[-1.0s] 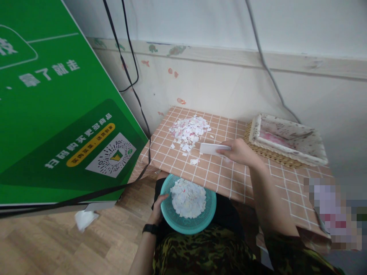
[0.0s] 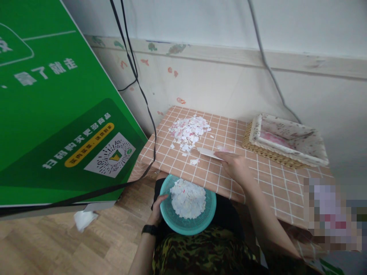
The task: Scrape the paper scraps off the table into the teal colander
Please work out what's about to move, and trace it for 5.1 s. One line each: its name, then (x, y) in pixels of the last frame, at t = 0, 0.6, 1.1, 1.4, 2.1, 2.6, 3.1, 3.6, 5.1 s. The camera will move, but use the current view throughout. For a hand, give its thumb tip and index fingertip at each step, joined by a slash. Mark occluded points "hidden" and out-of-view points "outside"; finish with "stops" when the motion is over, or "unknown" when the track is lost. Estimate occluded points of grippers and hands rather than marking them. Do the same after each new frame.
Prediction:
white scraper card: (211, 154) (213, 152) (213, 153) (215, 152) (219, 151) (216, 150) (213, 150) (211, 150) (192, 142)
right hand: (223, 159)/(214, 155) (217, 152)/(217, 153) (217, 155)/(215, 153) (219, 154)/(217, 154) (221, 151)/(223, 151) (218, 149)/(219, 150) (215, 149)/(216, 149) (212, 149)/(213, 147) (201, 146)/(195, 144)

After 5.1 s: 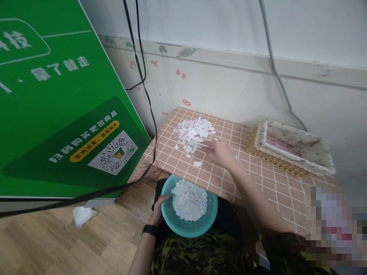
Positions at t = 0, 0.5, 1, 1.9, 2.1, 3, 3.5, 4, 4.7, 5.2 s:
white scraper card: (198, 144) (203, 148) (201, 156) (210, 145) (212, 146) (219, 144) (222, 152) (223, 152) (215, 156) (216, 160)
right hand: (206, 148)/(200, 146) (211, 153)/(206, 149) (209, 160)/(203, 157) (216, 148)/(217, 152) (218, 149)/(219, 152) (224, 147)/(226, 151) (228, 154)/(229, 158) (229, 154)/(231, 159) (220, 158)/(217, 161) (223, 163)/(218, 161)

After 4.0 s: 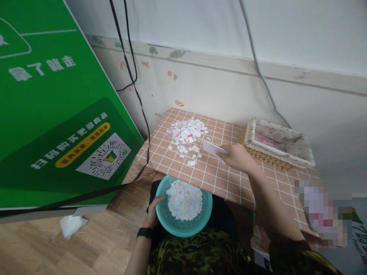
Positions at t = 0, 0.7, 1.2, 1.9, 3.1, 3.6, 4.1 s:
teal plastic colander: (184, 205) (184, 205) (184, 205) (185, 205) (186, 210) stops
white scraper card: (215, 150) (208, 154) (208, 159) (207, 156) (206, 173) (211, 166) (202, 165)
right hand: (220, 152)/(222, 157) (212, 157)/(210, 159) (215, 161)/(211, 160) (213, 160)/(207, 156) (216, 174)/(207, 172) (220, 170)/(212, 167) (211, 172)/(203, 165)

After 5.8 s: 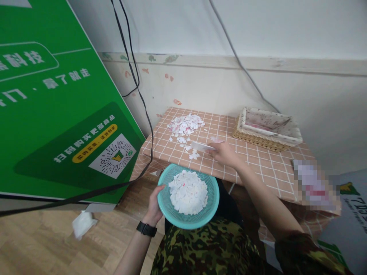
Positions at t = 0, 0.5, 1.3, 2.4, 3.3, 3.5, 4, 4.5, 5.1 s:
white scraper card: (203, 147) (209, 149) (212, 156) (204, 157) (200, 146) (200, 149) (200, 148) (208, 148) (193, 162)
right hand: (210, 150)/(210, 151) (216, 153)/(212, 151) (216, 159)/(214, 156) (210, 162)/(206, 158) (206, 150)/(203, 149) (204, 151)/(201, 150) (205, 149)/(201, 149) (212, 150)/(210, 150) (202, 164)/(195, 160)

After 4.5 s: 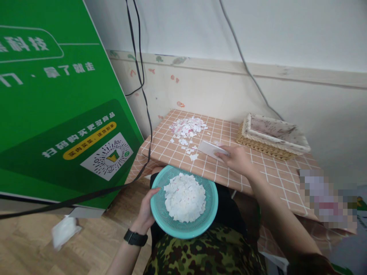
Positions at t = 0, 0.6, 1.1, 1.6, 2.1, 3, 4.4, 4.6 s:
white scraper card: (213, 150) (197, 165) (203, 150) (201, 148) (200, 150) (189, 143) (193, 152) (190, 160)
right hand: (217, 153)/(215, 153) (207, 167)/(199, 163) (209, 152)/(207, 152) (207, 151)/(206, 152) (206, 153)/(203, 153) (195, 144)/(196, 144) (200, 155)/(196, 153) (195, 164)/(190, 161)

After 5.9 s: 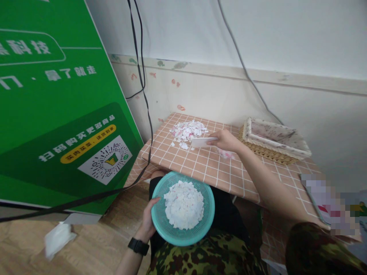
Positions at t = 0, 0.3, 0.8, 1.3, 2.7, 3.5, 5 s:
white scraper card: (204, 142) (204, 144) (203, 147) (202, 147) (193, 147) (191, 148) (199, 150)
right hand: (209, 143)/(206, 141) (210, 144)/(208, 144) (209, 147)/(207, 147) (207, 147)/(208, 148) (200, 148)/(197, 147) (202, 149)/(201, 150) (206, 154)/(207, 157)

